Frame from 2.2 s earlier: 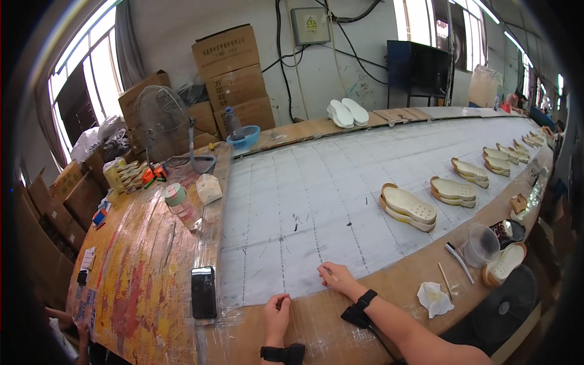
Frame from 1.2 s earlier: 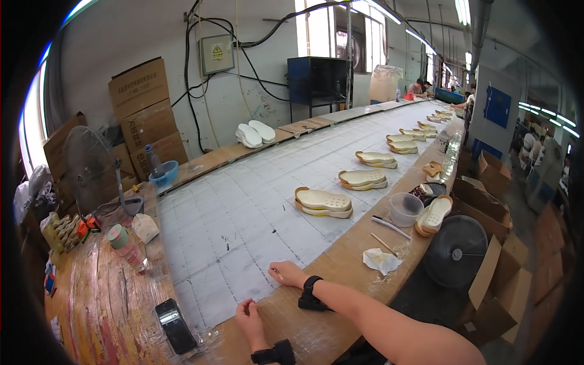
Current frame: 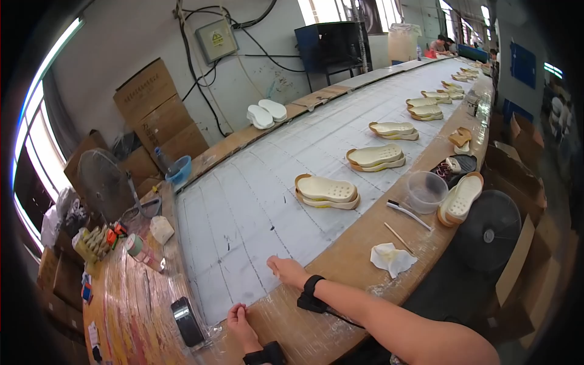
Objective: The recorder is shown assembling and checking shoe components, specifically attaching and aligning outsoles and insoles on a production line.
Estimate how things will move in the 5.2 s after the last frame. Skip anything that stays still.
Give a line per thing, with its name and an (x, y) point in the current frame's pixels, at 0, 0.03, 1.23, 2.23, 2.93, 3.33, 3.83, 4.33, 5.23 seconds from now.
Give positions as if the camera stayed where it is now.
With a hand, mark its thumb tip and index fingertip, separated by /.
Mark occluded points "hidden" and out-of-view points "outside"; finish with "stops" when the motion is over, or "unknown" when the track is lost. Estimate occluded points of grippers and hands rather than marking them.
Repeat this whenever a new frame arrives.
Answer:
pair of white and tan shoe soles: (327, 192) (327, 192) (278, 237) (272, 314) (282, 320) (257, 324) (257, 327) (264, 337) (254, 341)
pair of white and tan shoe soles: (375, 158) (375, 158) (375, 158) (375, 158) (375, 158) (375, 158) (375, 158) (350, 177) (313, 192)
thin pen-like tool: hidden hidden hidden (357, 311) (361, 323) (334, 339) (324, 339) hidden hidden
left hand: (240, 308)/(240, 305) (240, 309)/(240, 305) (264, 301)/(257, 294) (295, 325)/(276, 313) (320, 336)/(277, 321) (273, 333)/(276, 319) (268, 347)/(270, 336) outside/(240, 361) (260, 358)/(253, 353)
right hand: (269, 265)/(273, 264) (269, 265)/(272, 263) (312, 241)/(304, 241) (333, 316)/(327, 310) (338, 332)/(330, 317) (318, 360)/(309, 310) (313, 356)/(300, 331) (369, 164)/(380, 160) (327, 197)/(329, 197)

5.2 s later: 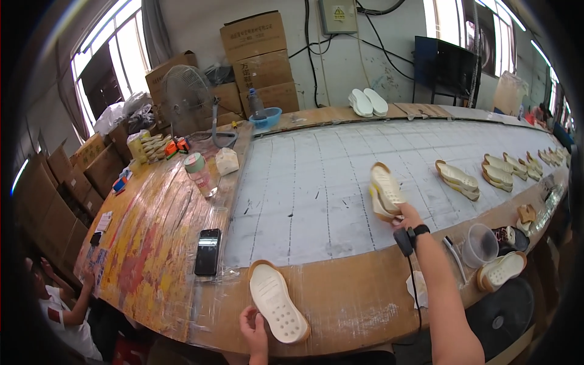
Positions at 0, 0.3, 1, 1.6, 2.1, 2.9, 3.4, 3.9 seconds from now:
pair of white and tan shoe soles: (387, 193) (330, 227) (326, 287) (317, 298) (306, 291) (299, 286) (284, 290) (272, 295)
thin pen-like tool: hidden hidden (375, 319) (375, 328) (366, 329) (345, 331) (368, 343) hidden
left hand: (258, 314)/(254, 307) (292, 312)/(268, 285) (329, 325)/(302, 295) (294, 316)/(289, 298) (310, 298)/(289, 282) (301, 304)/(310, 292) (275, 314)/(295, 295) (261, 315)/(268, 304)
right hand: (396, 204)/(396, 205) (363, 259)/(348, 257) (352, 319)/(347, 303) (357, 323)/(350, 310) (351, 302)/(336, 295) (314, 341)/(326, 298) (345, 334)/(342, 306) (454, 262)/(449, 257)

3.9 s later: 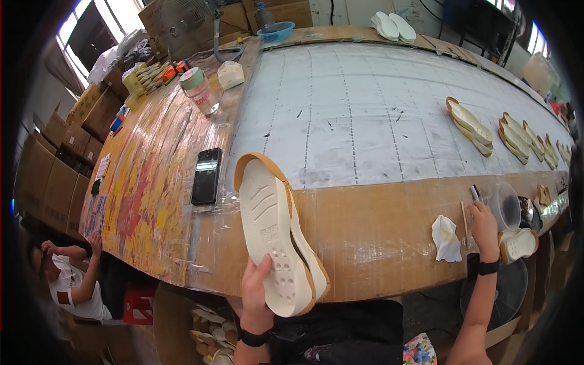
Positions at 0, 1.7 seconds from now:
pair of white and tan shoe soles: (278, 235) (223, 303)
left hand: (265, 257)/(273, 242) (217, 316)/(221, 295)
right hand: (476, 217)/(471, 209) (287, 284)/(277, 273)

